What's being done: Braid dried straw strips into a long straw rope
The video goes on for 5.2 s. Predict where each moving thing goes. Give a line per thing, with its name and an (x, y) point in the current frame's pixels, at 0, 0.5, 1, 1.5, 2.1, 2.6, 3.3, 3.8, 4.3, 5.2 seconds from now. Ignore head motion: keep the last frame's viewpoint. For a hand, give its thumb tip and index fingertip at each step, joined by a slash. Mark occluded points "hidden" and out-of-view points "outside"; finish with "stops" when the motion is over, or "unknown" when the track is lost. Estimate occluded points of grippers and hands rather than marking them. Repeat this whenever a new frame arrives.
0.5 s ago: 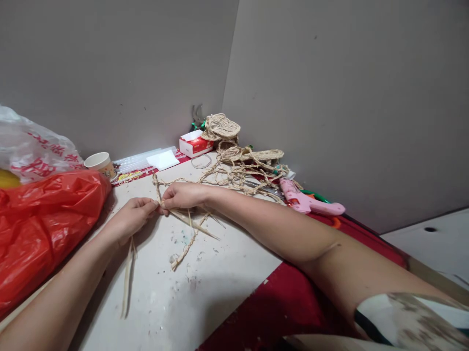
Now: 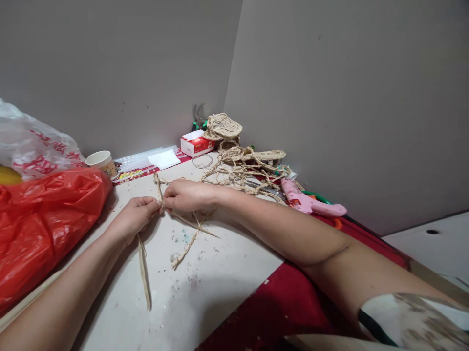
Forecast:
left hand: (165, 204)/(158, 213) (166, 204)/(156, 211) (166, 203)/(161, 210) (164, 205)/(158, 215) (171, 219)/(166, 229) (163, 203)/(163, 210) (166, 204)/(162, 213) (168, 202)/(164, 214) (167, 203)/(163, 213) (168, 206)/(159, 216)
right hand: (168, 206)/(171, 213) (164, 243)/(177, 243) (153, 198)/(165, 206) (162, 204)/(169, 206) (159, 204)/(167, 201) (163, 205)/(165, 209) (171, 202)/(172, 209) (172, 201)/(173, 208) (171, 200)/(172, 206) (168, 230)/(166, 238)

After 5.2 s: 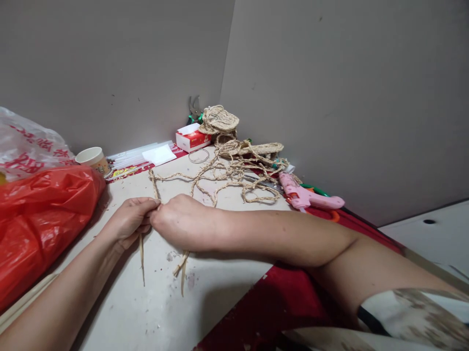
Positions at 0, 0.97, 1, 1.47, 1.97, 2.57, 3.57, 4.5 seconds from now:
braided straw rope: (158, 197) (157, 196) (157, 195) (160, 196) (158, 200) (158, 191) (160, 182) (161, 181)
wide dried straw strip: hidden hidden hidden (6, 329) outside (92, 260) (184, 259) (177, 259)
left hand: (163, 204)/(154, 214) (161, 205)/(157, 213) (160, 205)/(155, 214) (123, 216)/(111, 228) (51, 282)/(26, 300) (128, 210)/(120, 198) (167, 205)/(150, 197) (154, 199)/(148, 202)
right hand: (164, 229)/(162, 237) (154, 200)/(167, 200) (155, 199)/(167, 199) (159, 199)/(168, 196) (158, 200)/(168, 197) (155, 194)/(164, 196) (154, 198)/(167, 197) (158, 198)/(164, 197)

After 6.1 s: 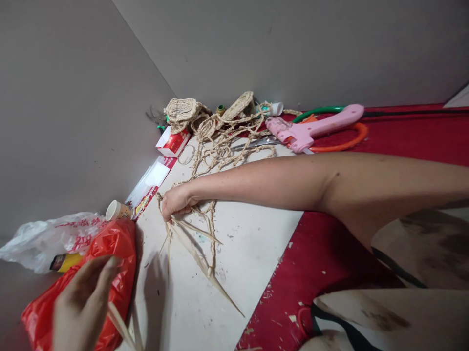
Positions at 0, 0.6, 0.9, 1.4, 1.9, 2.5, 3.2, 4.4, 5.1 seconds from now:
braided straw rope: (163, 214) (163, 214) (161, 215) (162, 217) (163, 219) (162, 223) stops
wide dried straw strip: (203, 264) (191, 229) (191, 231) (195, 229) (193, 240) (181, 254) hidden hidden hidden
thin dried straw strip: (121, 327) (161, 289) (162, 231) (173, 289) (185, 268) (189, 282) (198, 280) hidden hidden
left hand: (131, 253)/(128, 255) (158, 227)/(155, 227) (166, 227)/(163, 229) (166, 225)/(167, 225) (168, 227)/(168, 229) (166, 230)/(162, 226) (165, 231)/(154, 218) (164, 228)/(164, 232) (161, 228)/(161, 229)
right hand: (169, 222)/(171, 221) (164, 219)/(168, 224) (163, 220)/(168, 226) (165, 223)/(172, 226) (169, 227)/(173, 229) (168, 231)/(170, 233) (161, 231)/(167, 228) (164, 230)/(163, 226) (164, 226)/(158, 211)

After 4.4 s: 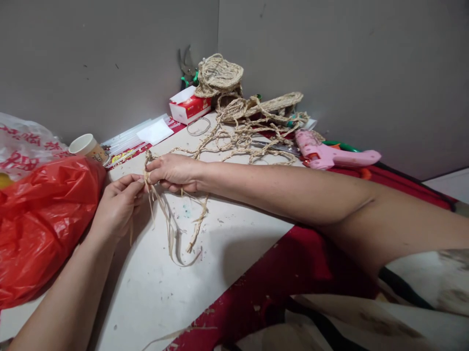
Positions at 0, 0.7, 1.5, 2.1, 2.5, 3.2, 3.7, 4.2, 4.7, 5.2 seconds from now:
left hand: (150, 183)/(147, 187) (146, 182)/(144, 183) (147, 180)/(142, 183) (143, 182)/(136, 189) (149, 183)/(148, 193) (153, 187)/(150, 196) (155, 189)/(153, 195) (158, 190)/(144, 202) (152, 183)/(147, 194) (153, 186)/(149, 196)
right hand: (148, 185)/(148, 180) (149, 182)/(144, 164) (147, 186)/(155, 181) (152, 184)/(153, 182) (152, 188)/(155, 186) (156, 189)/(157, 191) (162, 183)/(164, 185) (160, 204)/(162, 206) (137, 180)/(154, 190) (154, 190)/(160, 192)

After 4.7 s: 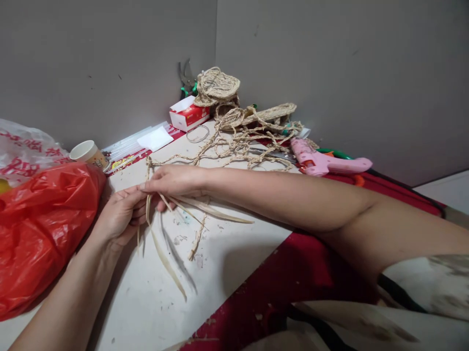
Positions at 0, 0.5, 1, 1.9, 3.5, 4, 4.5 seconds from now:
right hand: (139, 186)/(156, 196) (155, 196)/(161, 198) (151, 194)/(163, 192) (149, 194)/(155, 194) (166, 196)/(169, 201) (162, 215)/(163, 218) (145, 183)/(159, 194)

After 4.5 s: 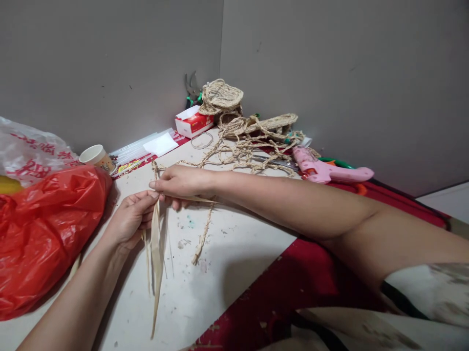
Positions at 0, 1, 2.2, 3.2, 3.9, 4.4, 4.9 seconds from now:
long dried straw strip: hidden hidden hidden hidden outside (177, 253) (180, 268)
left hand: (162, 194)/(162, 204) (163, 204)/(163, 214) (165, 198)/(159, 211) unknown
right hand: (151, 186)/(165, 197) (154, 197)/(164, 200) (171, 203)/(174, 208) unknown

